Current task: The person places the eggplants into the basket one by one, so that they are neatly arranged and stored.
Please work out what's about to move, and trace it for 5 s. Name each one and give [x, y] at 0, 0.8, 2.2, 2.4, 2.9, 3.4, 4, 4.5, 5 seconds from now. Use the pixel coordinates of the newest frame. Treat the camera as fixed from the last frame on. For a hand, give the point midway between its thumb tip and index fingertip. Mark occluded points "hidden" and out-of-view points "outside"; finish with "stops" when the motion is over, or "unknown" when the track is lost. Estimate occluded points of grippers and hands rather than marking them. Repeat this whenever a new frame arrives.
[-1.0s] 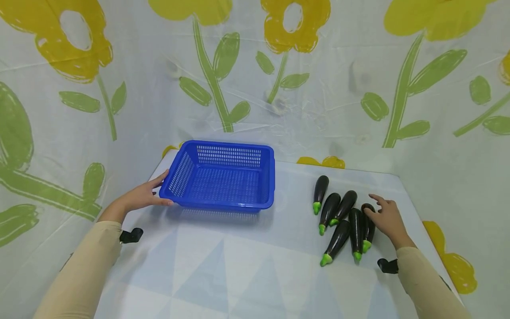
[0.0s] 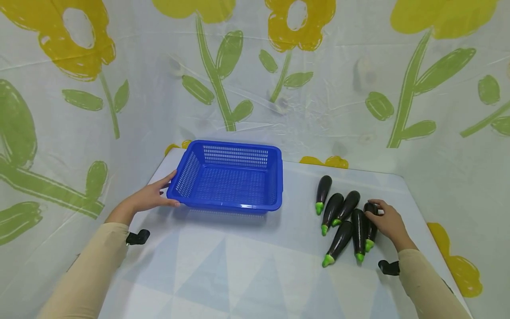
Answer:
blue plastic basket: [229, 180] [236, 182] [248, 186] [250, 187] [252, 187] hidden hidden [265, 192] [265, 192]
dark purple eggplant: [371, 226] [372, 220] [347, 202] [343, 199] [334, 191] [328, 186] [320, 182] [309, 178] [293, 177]
right hand: [368, 207] [371, 202] [346, 184] [341, 181] [332, 173] [326, 168] [316, 162] [305, 160] [289, 159]

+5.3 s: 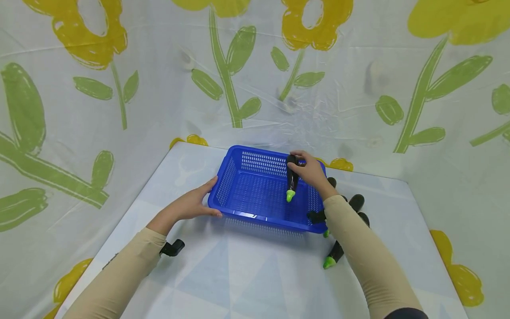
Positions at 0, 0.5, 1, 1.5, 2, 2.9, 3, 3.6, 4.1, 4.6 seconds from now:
dark purple eggplant: [292, 176] [278, 178] [266, 177] [257, 180] [250, 185] [237, 188] stops
right hand: [288, 158] [273, 160] [262, 161] [251, 164] [244, 168] [237, 174] [237, 174] [248, 172] [263, 170] [278, 168]

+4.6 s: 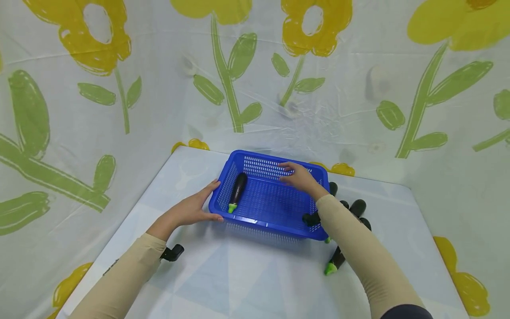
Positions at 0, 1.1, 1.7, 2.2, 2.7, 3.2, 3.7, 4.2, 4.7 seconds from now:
right hand: [278, 173] [299, 169] [311, 171] [323, 173] [333, 180] [341, 191] [352, 198] [361, 208] [366, 218]

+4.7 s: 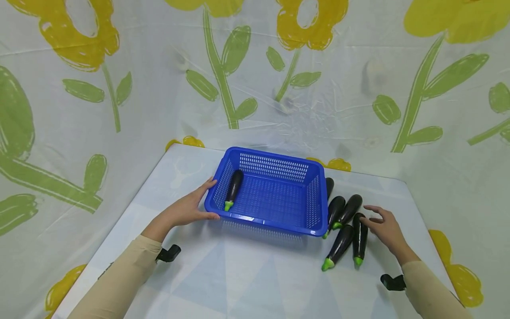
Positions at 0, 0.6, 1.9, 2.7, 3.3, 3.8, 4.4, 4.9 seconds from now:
dark purple eggplant: [359, 238] [360, 240] [362, 238] [363, 230] [358, 219] [351, 209] [342, 195] [333, 189]
right hand: [363, 213] [360, 217] [360, 218] [360, 209] [355, 200] [350, 190] [341, 177] [334, 170]

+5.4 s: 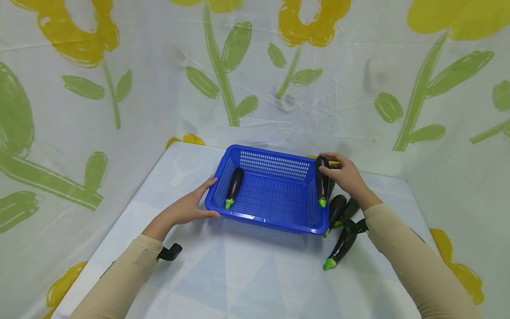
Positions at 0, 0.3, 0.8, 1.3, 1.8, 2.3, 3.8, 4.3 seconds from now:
dark purple eggplant: [323, 181] [315, 180] [303, 179] [292, 179] [282, 181] [272, 183] [243, 189] [244, 189]
right hand: [319, 162] [312, 161] [299, 161] [288, 161] [278, 164] [267, 167] [247, 177] [251, 175]

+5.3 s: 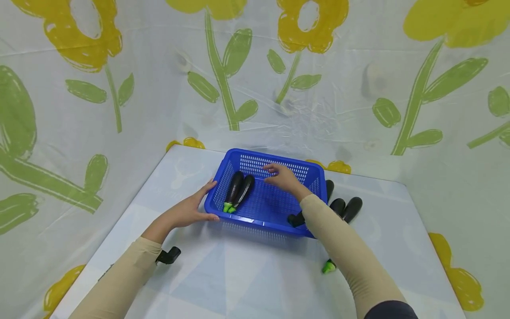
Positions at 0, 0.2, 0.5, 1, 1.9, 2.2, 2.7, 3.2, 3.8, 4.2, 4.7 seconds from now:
right hand: [263, 175] [266, 175] [271, 174] [280, 174] [297, 170] [303, 169] [311, 168] [320, 170] [335, 178] [342, 187] [351, 194]

